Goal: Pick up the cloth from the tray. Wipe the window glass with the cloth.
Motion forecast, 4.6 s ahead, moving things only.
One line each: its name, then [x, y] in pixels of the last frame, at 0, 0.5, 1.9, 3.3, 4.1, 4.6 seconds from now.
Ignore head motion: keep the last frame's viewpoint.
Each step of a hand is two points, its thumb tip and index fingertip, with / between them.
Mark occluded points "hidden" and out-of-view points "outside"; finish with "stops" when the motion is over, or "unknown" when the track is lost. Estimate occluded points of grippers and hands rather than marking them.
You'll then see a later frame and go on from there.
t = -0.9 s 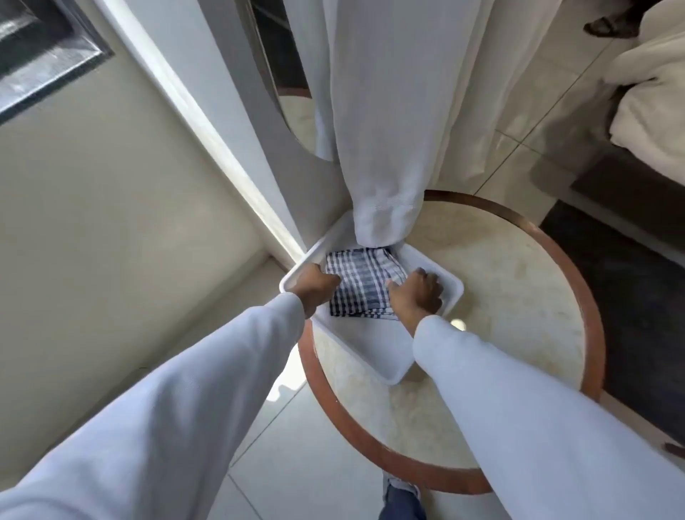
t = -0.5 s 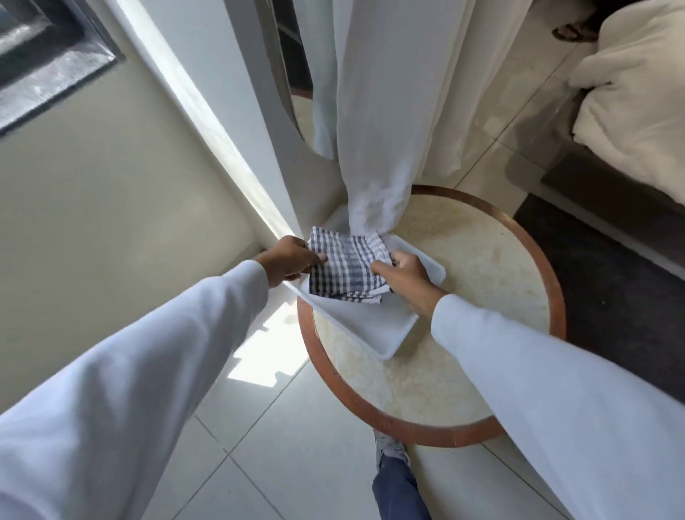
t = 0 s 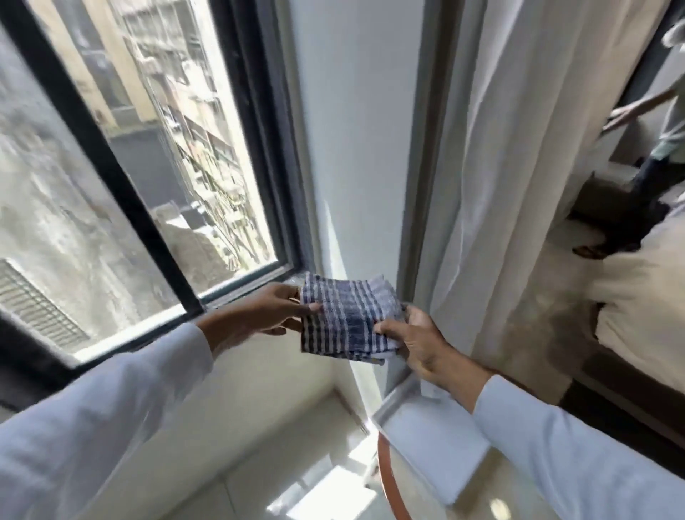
blue and white checkered cloth: [348, 317] [100, 111] outside outside [178, 24] outside
left hand: [319, 307]/[317, 311] [22, 83]/[28, 58] outside outside [52, 37]/outside [50, 39]/outside
right hand: [372, 334]/[380, 315] [113, 85]/[92, 103] outside outside [140, 49]/[136, 1] [70, 6]/outside

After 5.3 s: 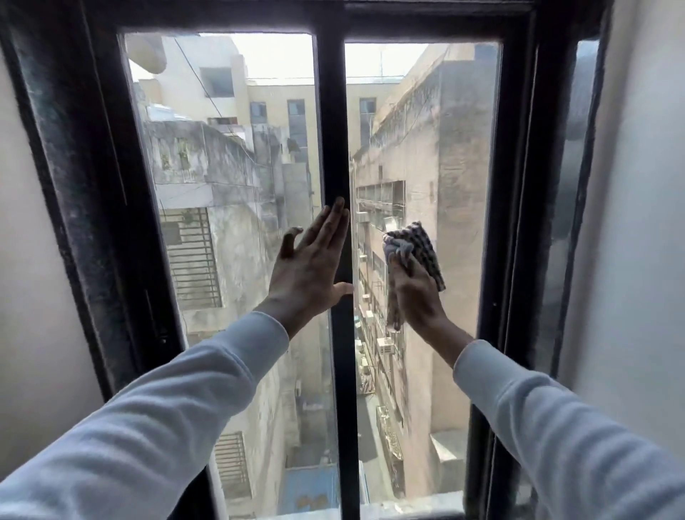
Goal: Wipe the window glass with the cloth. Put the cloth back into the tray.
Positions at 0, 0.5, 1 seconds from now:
blue and white checkered cloth: [414, 257] [432, 278] [565, 460]
left hand: [355, 285]/[344, 206] [381, 226]/[379, 245] [484, 372]/[473, 388]
right hand: [392, 256]/[383, 250] [481, 232]/[449, 247] [654, 415]/[610, 420]

